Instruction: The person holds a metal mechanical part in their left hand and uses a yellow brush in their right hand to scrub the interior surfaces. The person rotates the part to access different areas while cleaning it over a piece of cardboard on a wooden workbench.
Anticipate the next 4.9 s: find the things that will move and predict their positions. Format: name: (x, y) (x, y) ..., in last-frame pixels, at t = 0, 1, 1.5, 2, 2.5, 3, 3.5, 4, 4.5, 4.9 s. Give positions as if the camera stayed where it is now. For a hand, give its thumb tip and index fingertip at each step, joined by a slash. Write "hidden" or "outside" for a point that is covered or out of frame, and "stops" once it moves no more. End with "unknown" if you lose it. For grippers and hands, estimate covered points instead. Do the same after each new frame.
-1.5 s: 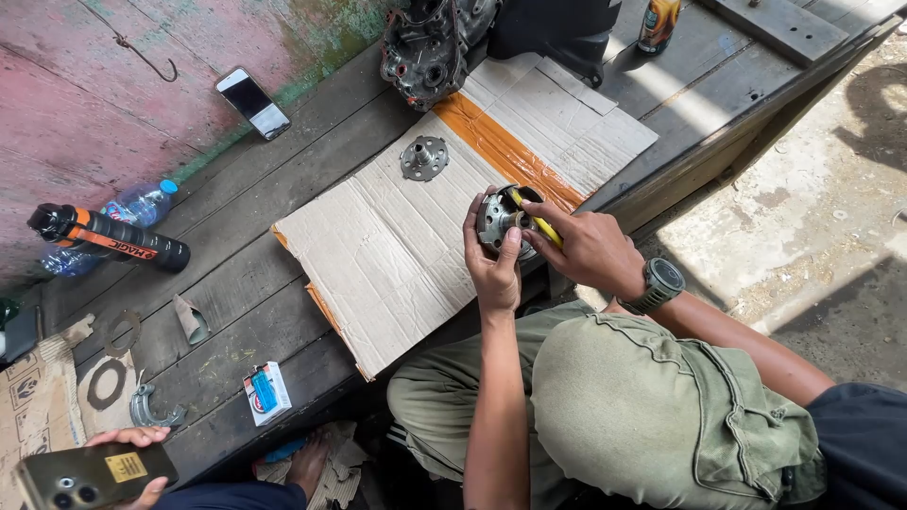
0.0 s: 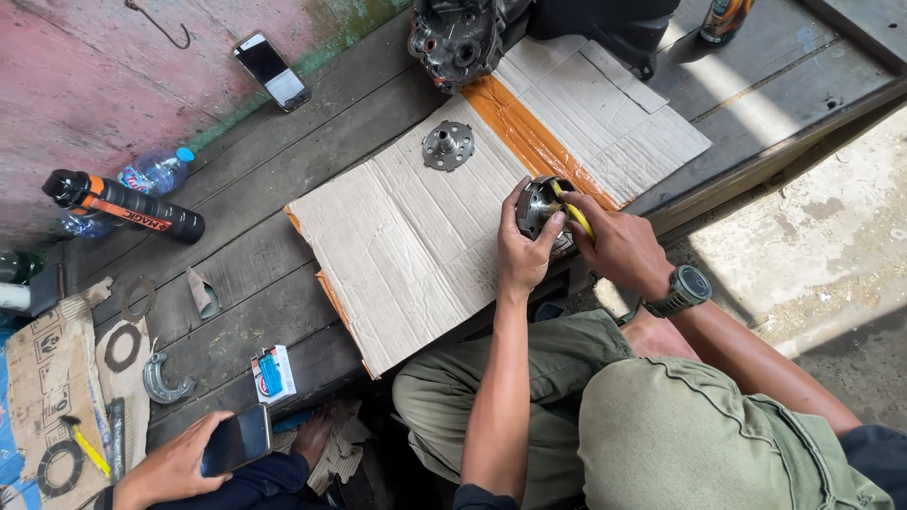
yellow brush: (574, 213) (565, 209) (563, 210) (560, 208) (556, 208) (564, 211) (586, 213) (569, 201) (561, 201) (562, 198)
left hand: (563, 216)/(527, 178) (530, 212)/(520, 184) (534, 214)/(521, 182) (535, 215)/(522, 184) (533, 217)/(521, 184) (560, 230)/(518, 186) (558, 226)/(517, 186) (556, 228)/(515, 190) (553, 228)/(514, 191) (558, 227)/(524, 188)
right hand: (572, 227)/(566, 199) (556, 229)/(558, 197) (553, 226)/(555, 199) (552, 227)/(555, 199) (551, 228)/(553, 203) (561, 229)/(559, 193) (596, 230)/(592, 215) (587, 217)/(586, 219) (580, 216)/(578, 218) (580, 209)/(581, 209)

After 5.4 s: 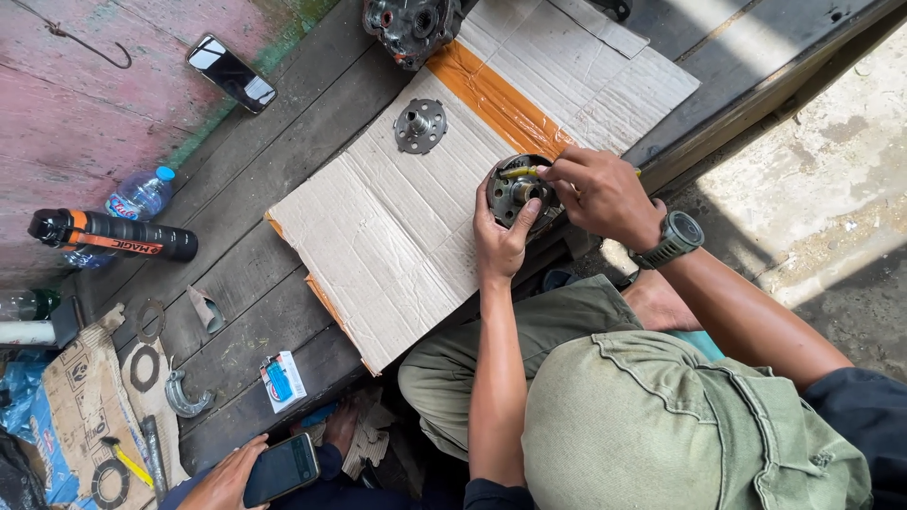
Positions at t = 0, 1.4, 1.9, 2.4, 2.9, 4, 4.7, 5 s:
yellow brush: (531, 171) (534, 169) (549, 172) (536, 186) (547, 183) (538, 170) stops
left hand: (538, 201)/(504, 165) (539, 200)/(506, 167) (541, 200)/(506, 165) (517, 194)/(500, 166) (533, 200)/(489, 165) stops
right hand: (555, 182)/(551, 185) (558, 177)/(556, 179) (557, 183)/(550, 169) (534, 207)/(529, 173) (553, 204)/(545, 172) (564, 178)/(562, 182) (560, 187)/(561, 189) (560, 192)/(564, 194)

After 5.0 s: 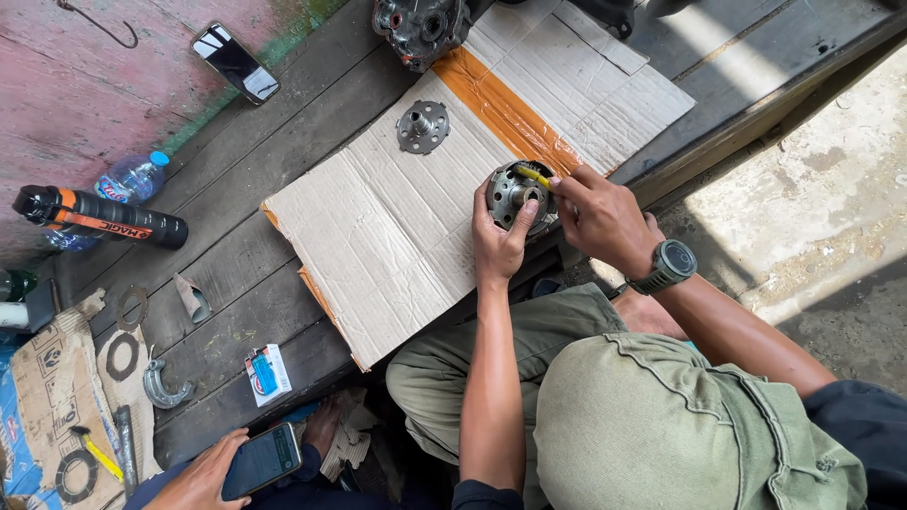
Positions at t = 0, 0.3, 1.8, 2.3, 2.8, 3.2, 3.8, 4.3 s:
yellow brush: (543, 180) (543, 178) (551, 192) (556, 191) (561, 193) (556, 183) (555, 197) (556, 197)
right hand: (558, 198)/(562, 200) (560, 200)/(562, 201) (563, 215)/(566, 206) (570, 210)/(571, 204) (574, 211)/(576, 202) (574, 212)/(573, 203) (577, 218)/(575, 214) (576, 218)/(575, 215)

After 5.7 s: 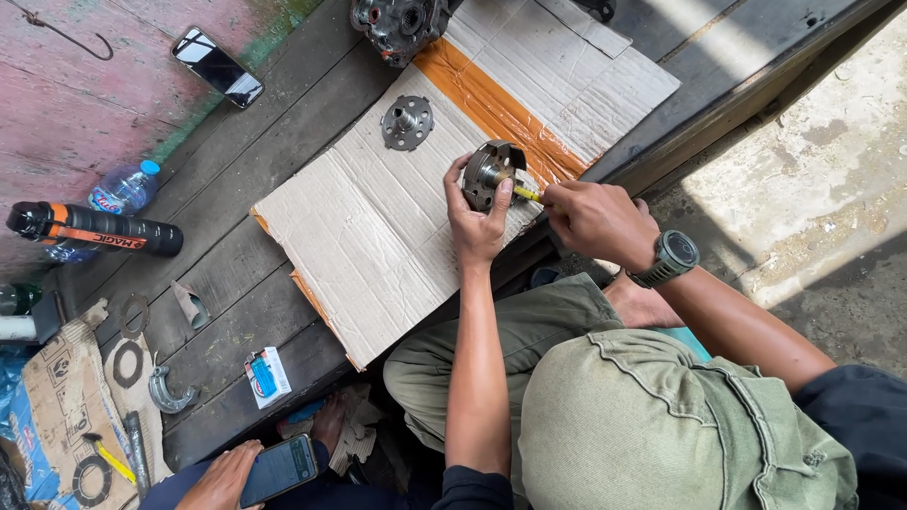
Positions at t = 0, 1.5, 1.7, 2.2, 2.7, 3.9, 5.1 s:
yellow brush: (533, 195) (556, 186) (554, 191) (548, 190) (529, 201) (531, 194) (523, 199)
left hand: (507, 182)/(469, 157) (506, 193)/(470, 177) (497, 196)/(458, 177) (500, 193)/(460, 175) (510, 190)/(473, 183) (515, 190)/(482, 149) (513, 187)/(480, 149)
right hand: (554, 216)/(557, 211) (572, 206)/(571, 194) (570, 206)/(565, 195) (568, 203)/(564, 192) (558, 213)/(557, 214) (551, 208)/(560, 207) (559, 196)/(555, 202)

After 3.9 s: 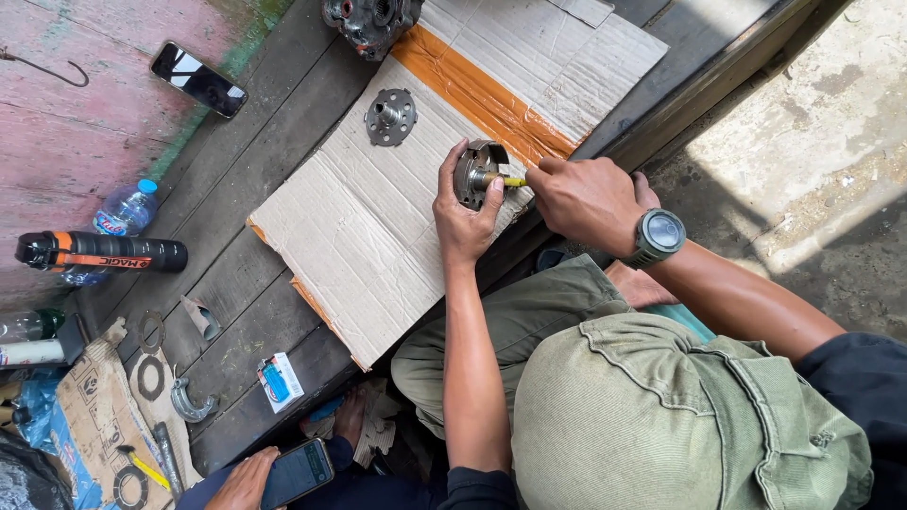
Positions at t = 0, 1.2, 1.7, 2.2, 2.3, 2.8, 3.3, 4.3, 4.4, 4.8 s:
yellow brush: (517, 181) (510, 187) (515, 172) (578, 143) (574, 149) (546, 166) (532, 172) (525, 179) (529, 164) (526, 169)
left hand: (499, 179)/(461, 140) (498, 177)/(460, 140) (498, 175)/(459, 137) (487, 179)/(437, 155) (495, 172)/(441, 152) (490, 180)/(446, 153) (496, 175)/(455, 155) (504, 175)/(464, 153) (503, 175)/(464, 152) (502, 171)/(462, 144)
right hand: (539, 194)/(548, 192) (545, 181)/(543, 187) (555, 178)/(549, 177) (589, 158)/(585, 142) (582, 165)/(581, 147) (564, 182)/(563, 168) (553, 185)/(550, 171) (546, 199)/(552, 189) (548, 178)/(554, 172) (547, 189)/(552, 180)

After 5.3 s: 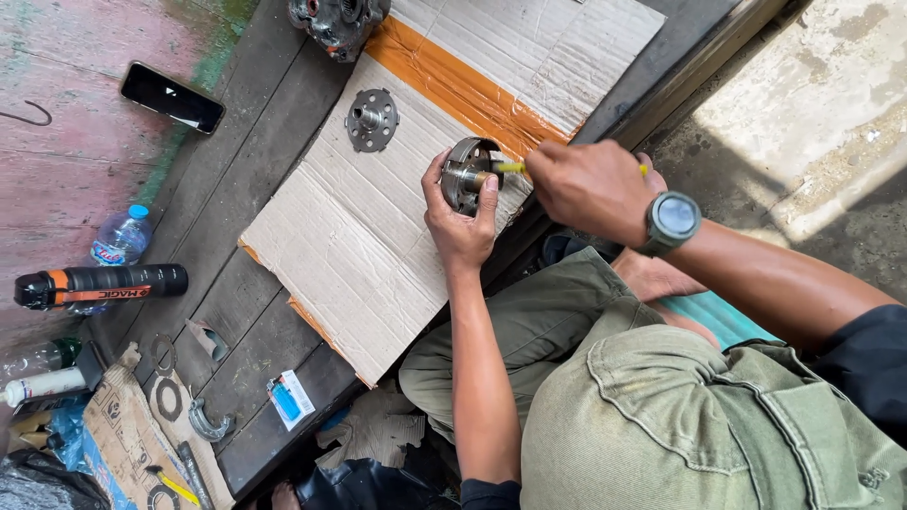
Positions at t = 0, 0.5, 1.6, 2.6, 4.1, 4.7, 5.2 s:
yellow brush: (517, 167) (512, 182) (526, 173) (532, 165) (527, 186) (537, 167) (559, 164)
left hand: (492, 175)/(447, 150) (490, 176)/(445, 150) (481, 172)/(438, 146) (460, 178)/(437, 149) (464, 179)/(447, 151) (463, 181)/(446, 152) (446, 190)/(437, 153)
right hand: (542, 185)/(543, 178) (542, 196)/(543, 189) (550, 184)/(555, 184) (567, 159)/(557, 168) (547, 192)/(547, 196) (562, 179)/(566, 181) (587, 178)/(571, 163)

